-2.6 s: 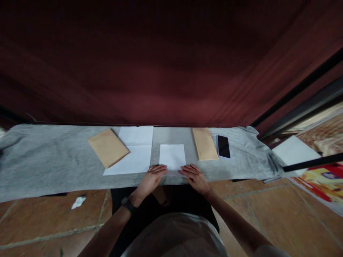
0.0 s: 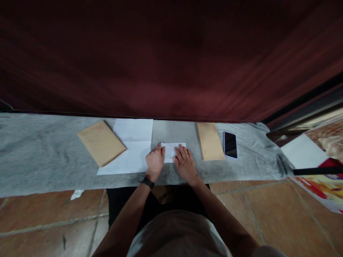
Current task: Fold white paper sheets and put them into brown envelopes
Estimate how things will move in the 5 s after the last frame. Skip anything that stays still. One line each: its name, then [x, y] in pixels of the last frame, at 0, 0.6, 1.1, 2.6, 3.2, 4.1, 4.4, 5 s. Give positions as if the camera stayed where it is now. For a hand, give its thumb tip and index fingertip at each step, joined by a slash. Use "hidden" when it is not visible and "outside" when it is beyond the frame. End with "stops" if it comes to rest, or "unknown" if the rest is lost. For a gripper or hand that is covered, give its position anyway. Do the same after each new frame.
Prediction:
left hand: [163, 149]/[160, 149] [182, 160]/[179, 148] [172, 157]/[168, 146] [164, 155]/[161, 147] [168, 157]/[163, 149] [180, 161]/[179, 151] [173, 161]/[167, 149] [174, 162]/[168, 150]
right hand: [175, 159]/[175, 149] [178, 161]/[176, 149] [181, 157]/[183, 147] [172, 166]/[177, 154] [181, 154]/[174, 153] [179, 165]/[177, 153] [178, 163]/[178, 153] [180, 160]/[181, 149]

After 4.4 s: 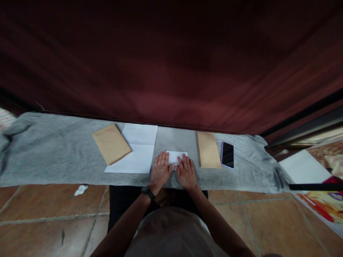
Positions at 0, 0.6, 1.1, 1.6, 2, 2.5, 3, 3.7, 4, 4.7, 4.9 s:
left hand: [172, 165]/[168, 154] [174, 166]/[169, 155] [174, 166]/[169, 154] [173, 181]/[172, 169] [170, 181]/[167, 168] [179, 175]/[181, 166] [174, 164]/[173, 155] [166, 166]/[165, 155] [165, 161]/[163, 152] [161, 164]/[160, 163] [164, 164]/[162, 170]
right hand: [177, 168]/[178, 158] [179, 165]/[181, 155] [178, 166]/[180, 157] [179, 166]/[183, 157] [179, 171]/[181, 161] [179, 180]/[181, 169] [178, 180]/[182, 168] [178, 180]/[182, 168] [178, 180]/[181, 169] [184, 163]/[181, 161] [187, 158]/[186, 153]

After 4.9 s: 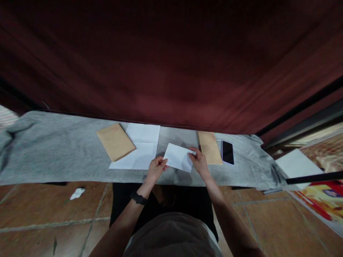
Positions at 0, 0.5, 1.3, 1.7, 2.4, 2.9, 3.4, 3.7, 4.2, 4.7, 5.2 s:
left hand: [168, 159]/[166, 165] [166, 162]/[166, 162] [174, 163]/[170, 153] [175, 163]/[170, 153] [176, 165]/[173, 155] [172, 167]/[170, 156] [179, 174]/[182, 163] [176, 169]/[174, 158] [175, 166]/[174, 156] [179, 161]/[178, 152] [175, 166]/[175, 156]
right hand: [190, 153]/[189, 149] [177, 169]/[177, 160] [180, 168]/[179, 159] [188, 155]/[186, 153] [181, 167]/[180, 158] [184, 169]/[185, 159] [183, 175]/[182, 164] [184, 176]/[184, 165] [181, 172]/[181, 162] [181, 171]/[183, 161] [181, 169]/[182, 160]

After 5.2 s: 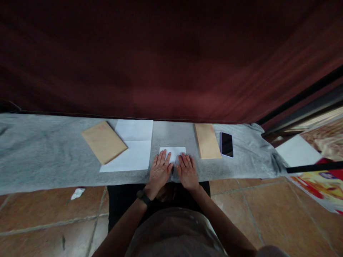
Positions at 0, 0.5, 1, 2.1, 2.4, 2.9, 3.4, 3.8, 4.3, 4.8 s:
left hand: [171, 165]/[170, 154] [172, 169]/[173, 158] [171, 178]/[171, 164] [171, 182]/[170, 166] [164, 170]/[167, 163] [161, 168]/[169, 163] [163, 156]/[162, 156] [161, 157]/[159, 149] [161, 154]/[161, 146] [176, 172]/[173, 159]
right hand: [177, 167]/[178, 157] [177, 160]/[178, 150] [180, 159]/[181, 150] [179, 178]/[179, 167] [181, 172]/[180, 163] [181, 168]/[180, 160] [187, 154]/[185, 153] [183, 152]/[182, 152] [176, 163]/[175, 154] [175, 165]/[175, 154]

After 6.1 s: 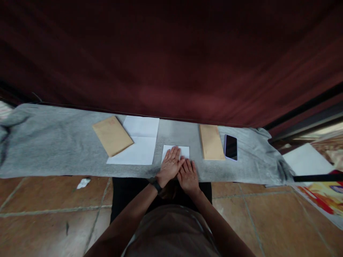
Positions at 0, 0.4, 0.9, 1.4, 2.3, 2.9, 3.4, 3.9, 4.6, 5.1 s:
left hand: [182, 160]/[180, 150] [174, 159]/[170, 148] [177, 162]/[173, 149] [178, 163]/[173, 149] [175, 174]/[177, 163] [170, 179]/[170, 165] [173, 161]/[172, 155] [171, 158]/[168, 148] [177, 163]/[177, 152] [178, 168]/[177, 156]
right hand: [178, 173]/[178, 162] [178, 165]/[178, 156] [181, 157]/[183, 148] [183, 158]/[186, 148] [177, 170]/[176, 159] [187, 177]/[187, 165] [180, 164]/[180, 154] [180, 163]/[181, 154] [180, 159]/[179, 150] [180, 159]/[181, 150]

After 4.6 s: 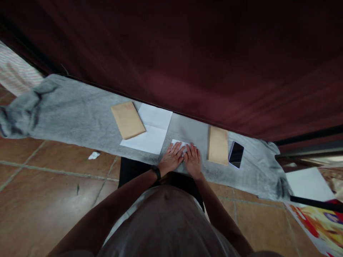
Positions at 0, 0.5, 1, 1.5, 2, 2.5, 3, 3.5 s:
left hand: [182, 158]/[184, 148] [182, 162]/[183, 151] [174, 157]/[181, 153] [178, 148]/[178, 149] [174, 147]/[174, 149] [172, 148]/[170, 144] [187, 156]/[186, 145] [177, 155]/[178, 145]
right hand: [185, 155]/[186, 146] [185, 155]/[188, 146] [186, 154]/[188, 146] [193, 154]/[190, 150] [194, 147]/[192, 149] [185, 155]/[187, 146] [185, 157]/[186, 147] [182, 157]/[184, 147]

